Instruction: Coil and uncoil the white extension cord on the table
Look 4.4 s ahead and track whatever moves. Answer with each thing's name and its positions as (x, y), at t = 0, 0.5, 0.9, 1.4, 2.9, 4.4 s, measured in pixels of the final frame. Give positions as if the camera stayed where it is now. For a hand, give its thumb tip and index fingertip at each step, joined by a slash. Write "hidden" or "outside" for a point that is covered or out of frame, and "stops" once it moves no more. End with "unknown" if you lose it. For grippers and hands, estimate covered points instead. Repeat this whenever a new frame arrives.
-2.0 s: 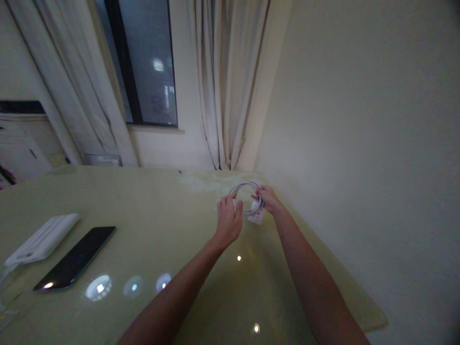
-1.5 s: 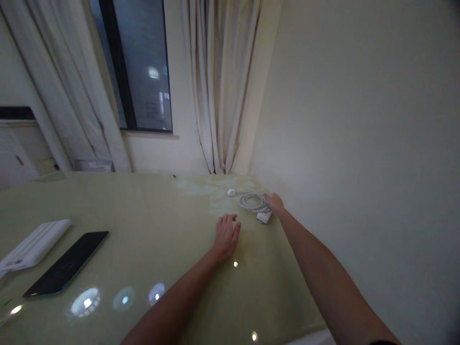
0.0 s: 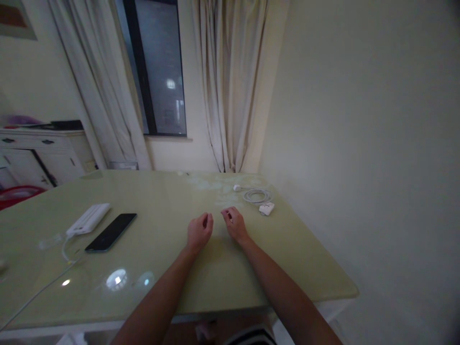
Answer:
white extension cord with socket block: (257, 198) (257, 198) (257, 198) (257, 198) (260, 201) (221, 204)
left hand: (211, 215)/(208, 226) (212, 215)/(209, 226) (213, 216)/(209, 227) (213, 216)/(211, 227) (223, 221)/(220, 232) (190, 199)/(195, 204)
right hand: (223, 210)/(221, 214) (223, 210)/(221, 214) (224, 210)/(222, 214) (224, 210)/(222, 214) (258, 187)/(261, 192) (236, 184)/(238, 187)

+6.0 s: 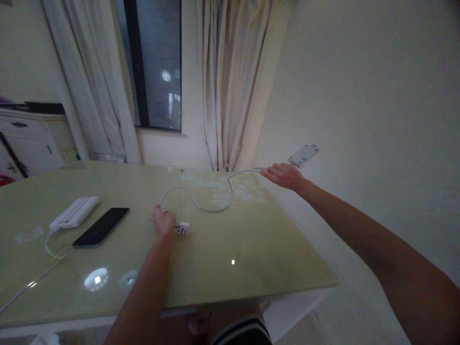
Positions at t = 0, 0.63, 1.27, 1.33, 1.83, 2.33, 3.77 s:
white extension cord with socket block: (224, 201) (217, 202) (227, 197) (229, 195) (241, 197) (262, 271) (216, 230)
left hand: (172, 208)/(163, 202) (189, 214)/(184, 213) (175, 207)/(172, 204) (174, 202)/(173, 203) (182, 209)/(188, 205) (160, 205)/(170, 205) unknown
right hand: (267, 172)/(265, 175) (224, 223)/(225, 218) (283, 139)/(277, 145) (288, 136)/(284, 139) (366, 107)/(360, 105) (356, 105)/(354, 105) (214, 212)/(217, 212)

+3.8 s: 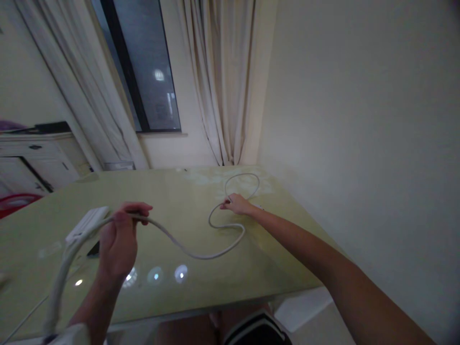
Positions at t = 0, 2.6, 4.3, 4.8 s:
white extension cord with socket block: (224, 226) (213, 188) (187, 192) (193, 196)
right hand: (220, 208)/(223, 208) (272, 142)/(268, 140) (239, 204)/(240, 211) (228, 217)/(229, 220)

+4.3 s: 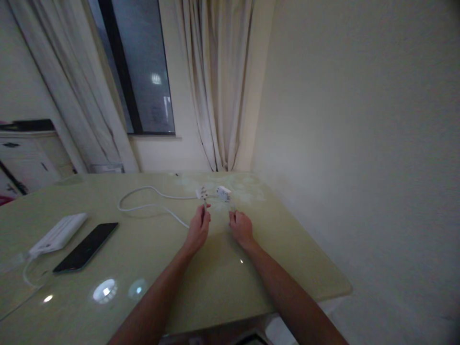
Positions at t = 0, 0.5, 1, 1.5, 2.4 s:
white extension cord with socket block: (176, 199) (182, 203) (182, 205) (207, 206) (207, 203)
left hand: (209, 210)/(210, 206) (221, 225)/(215, 231) (216, 221)/(215, 222) (202, 211)/(204, 221) (213, 220)/(211, 223)
right hand: (230, 212)/(231, 220) (218, 226)/(219, 229) (212, 233)/(213, 230) (242, 220)/(246, 220) (215, 227)/(210, 214)

